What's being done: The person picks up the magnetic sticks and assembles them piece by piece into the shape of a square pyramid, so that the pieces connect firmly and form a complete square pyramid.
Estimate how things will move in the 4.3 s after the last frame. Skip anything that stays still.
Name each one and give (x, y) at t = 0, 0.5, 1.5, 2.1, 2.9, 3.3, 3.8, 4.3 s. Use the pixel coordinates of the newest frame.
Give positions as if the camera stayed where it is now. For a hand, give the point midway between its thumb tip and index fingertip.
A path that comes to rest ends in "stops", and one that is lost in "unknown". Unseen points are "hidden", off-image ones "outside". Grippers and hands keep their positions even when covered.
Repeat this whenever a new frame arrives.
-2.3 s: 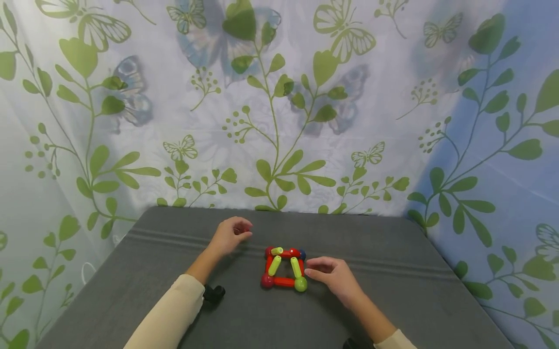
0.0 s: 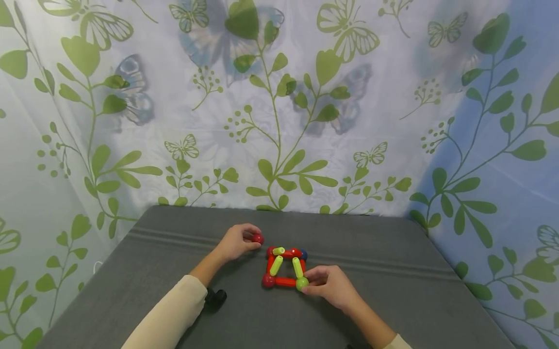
red magnetic ball: (259, 238) (273, 241) (288, 252) (288, 252) (288, 252) (288, 252) (288, 252) (288, 244)
left hand: (264, 241) (280, 244) (295, 256) (284, 256) (280, 256) (280, 257) (273, 281) (275, 272)
right hand: (306, 286) (306, 286) (306, 285) (305, 273) (300, 262) (299, 264) (305, 284) (305, 275)

